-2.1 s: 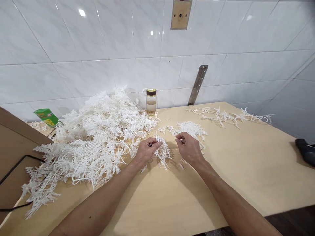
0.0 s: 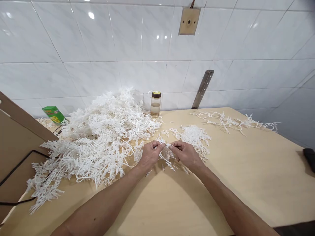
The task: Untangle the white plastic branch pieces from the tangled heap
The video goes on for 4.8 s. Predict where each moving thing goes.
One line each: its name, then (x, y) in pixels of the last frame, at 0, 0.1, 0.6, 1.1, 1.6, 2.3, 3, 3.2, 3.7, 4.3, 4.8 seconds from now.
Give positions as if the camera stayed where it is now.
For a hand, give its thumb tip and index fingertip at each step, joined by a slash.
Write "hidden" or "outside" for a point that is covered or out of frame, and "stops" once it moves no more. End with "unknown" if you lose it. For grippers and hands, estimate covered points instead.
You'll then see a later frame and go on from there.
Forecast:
white plastic branch: (167, 155) (166, 154) (167, 157) (166, 157) (169, 157) (168, 159) (169, 160) stops
left hand: (165, 144)/(162, 151) (165, 144)/(161, 151) (167, 144)/(162, 152) (165, 146)/(162, 153) (168, 149)/(164, 155) (169, 149)/(164, 155) (169, 149)/(164, 155) (170, 150)/(165, 156) (166, 149)/(163, 154) (168, 151)/(166, 156) (168, 151)/(167, 156)
right hand: (170, 147)/(170, 149) (170, 147)/(171, 145) (171, 147)/(169, 148) (172, 150)/(171, 152) (182, 143)/(181, 145) (186, 141)/(188, 138) (172, 150)/(170, 152) (172, 151)/(171, 153) (174, 149)/(174, 152) (172, 149)/(169, 148) (172, 151)/(169, 150)

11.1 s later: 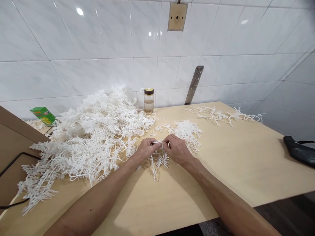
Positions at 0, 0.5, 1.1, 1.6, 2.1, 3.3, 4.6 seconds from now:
right hand: (166, 143)/(165, 145) (168, 139)/(167, 139) (164, 141)/(164, 144) (164, 141)/(163, 143) (165, 139)/(163, 141) (170, 140)/(169, 142) (166, 143)/(164, 146)

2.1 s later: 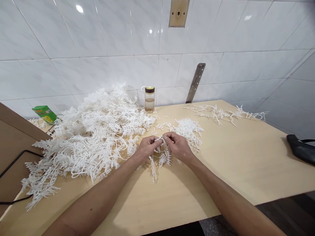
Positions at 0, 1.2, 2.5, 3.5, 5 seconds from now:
right hand: (166, 137)/(164, 139) (171, 139)/(170, 140) (167, 141)/(165, 144) stops

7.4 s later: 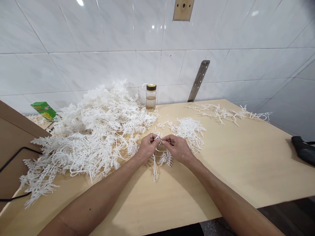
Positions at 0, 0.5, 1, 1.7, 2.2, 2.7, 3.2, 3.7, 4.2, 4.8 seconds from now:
right hand: (163, 142)/(162, 142) (166, 142)/(163, 143) (166, 141)/(163, 142) (181, 132)/(181, 134) (162, 141)/(161, 143) (163, 142)/(162, 145) (163, 143)/(163, 147) (164, 143)/(164, 145) (174, 137)/(174, 138) (161, 142)/(162, 142)

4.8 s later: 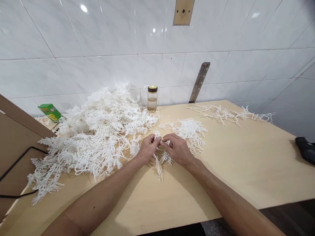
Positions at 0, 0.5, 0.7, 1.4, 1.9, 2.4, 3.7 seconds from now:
white plastic branch: (161, 154) (161, 155) (161, 155) (160, 150) (161, 148) (162, 146) (170, 141)
left hand: (162, 137)/(159, 143) (163, 138)/(160, 144) (162, 139)/(158, 145) (159, 132)/(159, 141) (154, 129)/(156, 136) (159, 133)/(157, 137) (142, 122)/(149, 126)
right hand: (163, 143)/(163, 143) (163, 144)/(164, 145) (164, 144)/(164, 147) (187, 131)/(186, 130) (172, 138)/(171, 138) (168, 141)/(169, 136) (181, 129)/(182, 130)

